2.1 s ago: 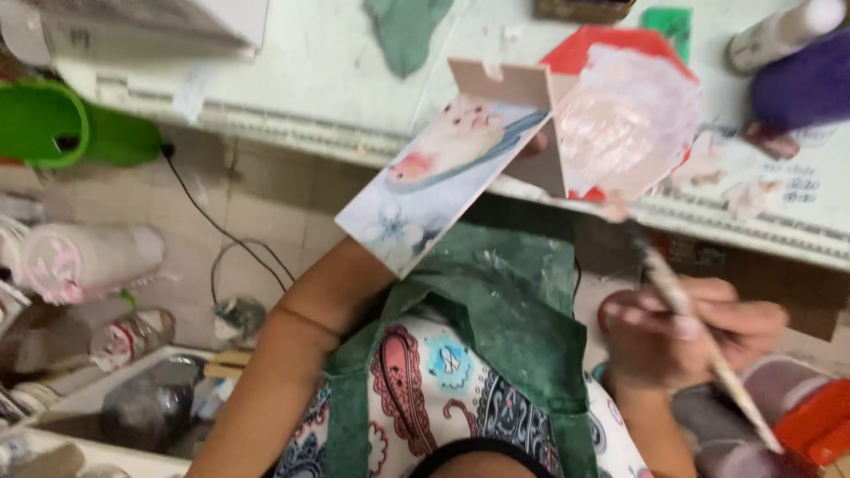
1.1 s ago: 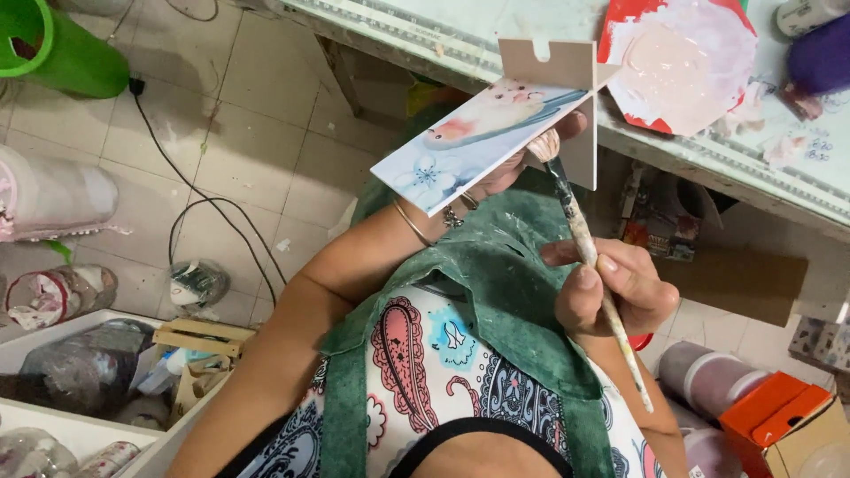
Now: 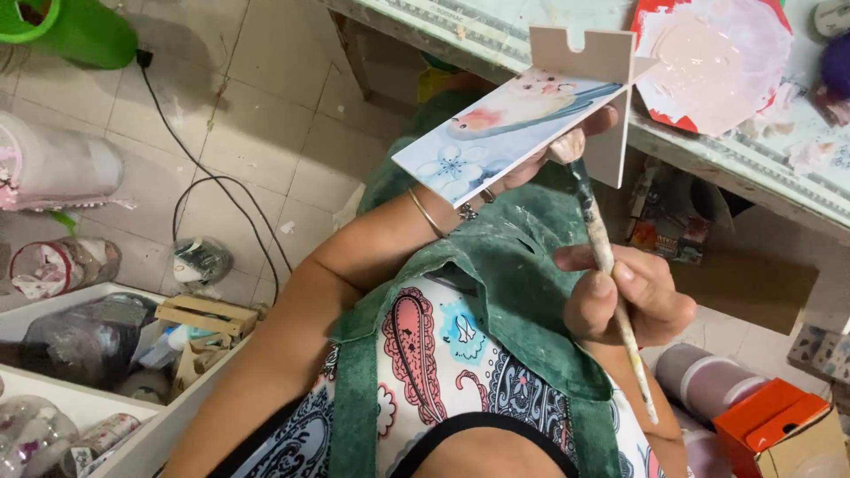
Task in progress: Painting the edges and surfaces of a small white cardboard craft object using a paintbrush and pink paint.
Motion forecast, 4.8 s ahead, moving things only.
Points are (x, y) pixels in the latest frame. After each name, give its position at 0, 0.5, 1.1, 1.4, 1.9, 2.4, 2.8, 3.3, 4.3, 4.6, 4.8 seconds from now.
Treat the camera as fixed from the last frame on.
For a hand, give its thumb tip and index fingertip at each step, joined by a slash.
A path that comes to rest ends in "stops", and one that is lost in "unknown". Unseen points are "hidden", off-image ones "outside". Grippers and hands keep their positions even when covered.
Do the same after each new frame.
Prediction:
bird-decorated cardboard stand: (534, 117) (535, 114) (539, 110) (541, 112) (574, 92) (576, 63) (571, 69) stops
paint-stained paintbrush: (604, 259) (592, 269) (566, 286) (534, 304) (610, 315) (713, 281) (722, 232) (660, 237) (637, 239) (617, 243) (662, 234)
left hand: (553, 81)/(607, 122) (544, 95)/(605, 97) (547, 70)/(605, 96) (554, 69)/(621, 103) (541, 99)/(605, 78) (558, 72)/(572, 74) (556, 80)/(539, 99) (559, 82)/(551, 99) (558, 82)/(544, 97) (555, 78)/(531, 106) (558, 79)/(546, 99)
right hand: (599, 276)/(627, 269) (578, 290)/(611, 278) (554, 308)/(581, 294) (531, 322)/(540, 308) (608, 347)/(624, 326) (699, 296)/(721, 288) (715, 249)/(738, 244) (653, 252)/(679, 241) (619, 255)/(649, 247) (602, 260)/(630, 252) (642, 247)/(671, 238)

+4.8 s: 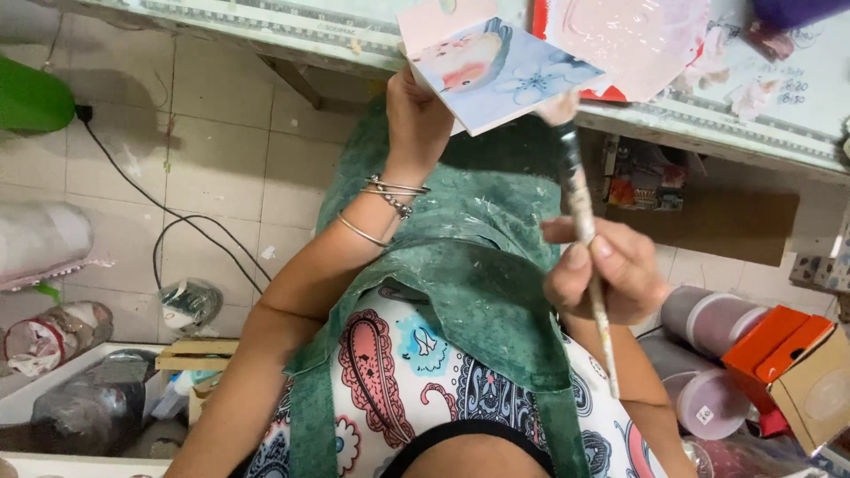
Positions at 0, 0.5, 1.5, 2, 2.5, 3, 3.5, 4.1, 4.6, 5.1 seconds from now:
bird-decorated cardboard stand: (483, 64) (481, 64) (512, 51) (506, 54) (558, 73) (552, 75) (557, 71) (562, 75) stops
paint-stained paintbrush: (586, 232) (616, 220) (747, 251) (691, 272) (631, 248) (580, 240) (560, 244) (634, 231) (696, 221) (777, 212)
left hand: (467, 77)/(459, 99) (468, 77)/(447, 107) (449, 77)/(447, 37) (489, 123)/(479, 78) (544, 164)/(513, 134) (542, 169)/(507, 153) (546, 171)/(517, 147) (540, 162)/(519, 128) (534, 171)/(513, 134) (534, 172)/(518, 131)
right hand: (570, 247)/(593, 237) (615, 234)/(592, 222) (697, 274)/(657, 251) (667, 294)/(708, 305) (617, 270)/(639, 263) (568, 261)/(581, 252) (545, 272)/(560, 259) (616, 250)/(635, 238) (670, 241)/(701, 231) (756, 238)/(779, 245)

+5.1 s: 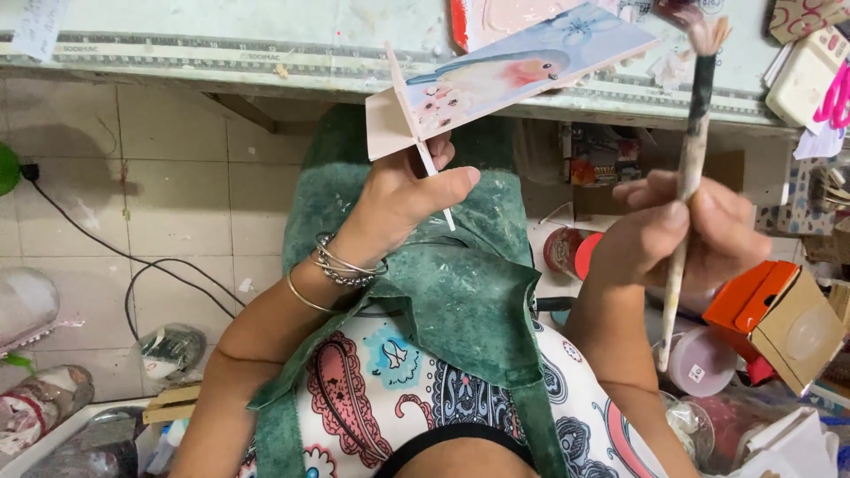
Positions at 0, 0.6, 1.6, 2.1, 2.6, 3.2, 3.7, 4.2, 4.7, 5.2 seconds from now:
bird-decorated cardboard stand: (481, 80) (483, 81) (491, 66) (478, 69) (453, 71) (457, 79) (396, 86) (420, 97) (435, 131) (413, 135)
paint-stained paintbrush: (688, 179) (542, 233) (526, 259) (477, 270) (645, 281) (615, 228) (609, 243) (591, 202) (573, 228) (637, 204)
left hand: (468, 172)/(449, 134) (474, 183)/(446, 157) (478, 186)/(455, 153) (484, 167)/(431, 94) (471, 153)/(381, 85) (474, 161)/(367, 97) (430, 153)/(432, 136) (411, 146)/(483, 150) (459, 201)/(394, 147) (445, 244)/(370, 206)
right hand: (674, 206)/(694, 209) (536, 257)/(546, 248) (532, 270)/(514, 277) (481, 283)/(491, 281) (616, 309)/(613, 298) (559, 244)/(583, 244) (462, 256)/(546, 257) (484, 188)/(528, 234) (485, 262)/(492, 250) (624, 221)/(648, 208)

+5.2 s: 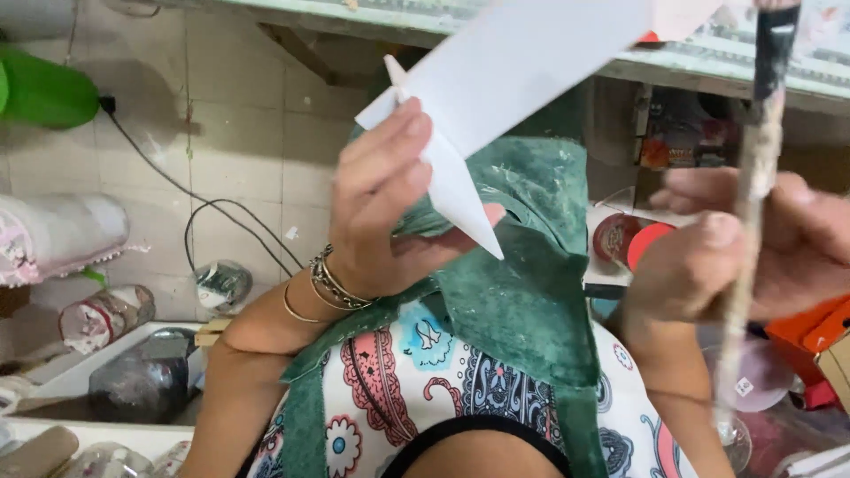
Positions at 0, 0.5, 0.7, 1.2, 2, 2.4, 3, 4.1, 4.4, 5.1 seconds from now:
bird-decorated cardboard stand: (485, 82) (513, 103) (515, 101) (504, 98) (540, 122) (556, 120) (557, 106) (559, 113) (538, 98) (547, 104)
paint-stained paintbrush: (753, 193) (568, 247) (552, 253) (542, 268) (654, 217) (685, 223) (589, 262) outside (697, 197) (827, 152)
left hand: (501, 215)/(426, 162) (501, 244)/(426, 200) (495, 247)/(425, 209) (495, 242)/(423, 198) (498, 240)/(491, 241) (515, 244)/(492, 238) (522, 232)/(488, 217) (515, 255)/(475, 218) (516, 247)/(463, 198) (517, 247)/(468, 202)
right hand: (729, 212)/(768, 199) (559, 254)/(572, 240) (540, 255)/(547, 246) (543, 253)/(534, 258) (641, 248)/(632, 236) (690, 221)/(673, 232) (585, 237)/(610, 282) outside/(832, 179) (734, 252)/(691, 224) (823, 184)/(843, 164)

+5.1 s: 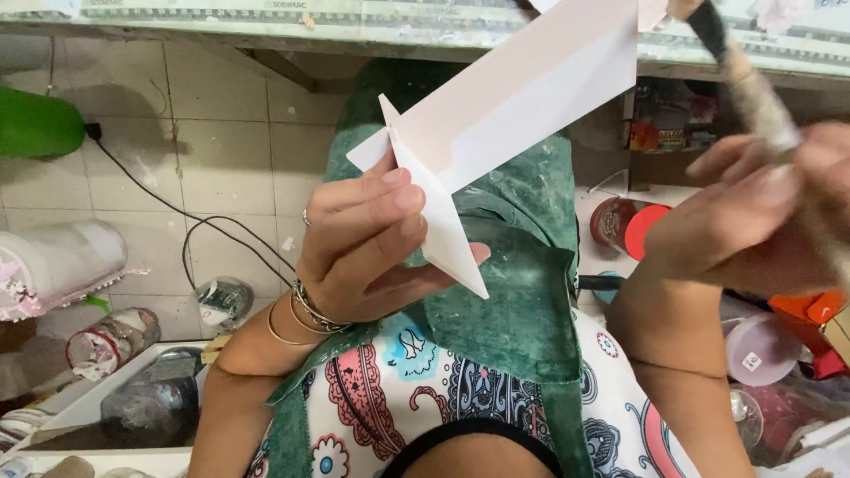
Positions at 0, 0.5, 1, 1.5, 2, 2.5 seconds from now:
bird-decorated cardboard stand: (491, 113) (494, 108) (486, 104) (478, 110) (467, 120) (462, 107)
paint-stained paintbrush: (781, 139) (604, 260) (724, 157) (779, 80) (591, 202) (650, 246)
left hand: (481, 256)/(415, 221) (482, 252)/(418, 215) (483, 250)/(412, 209) (471, 254)/(393, 210) (474, 255)/(387, 205) (465, 241)/(377, 199)
right hand: (780, 172)/(797, 151) (550, 245)/(548, 241) (734, 176)/(724, 173) (809, 116)/(768, 126) (596, 205)/(588, 214) (741, 277)/(728, 275)

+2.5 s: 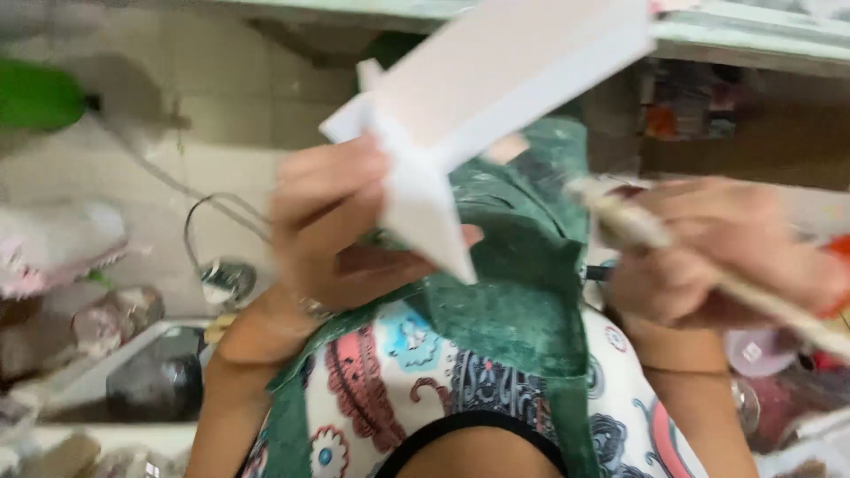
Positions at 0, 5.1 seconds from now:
right hand: (760, 279)/(745, 276) outside

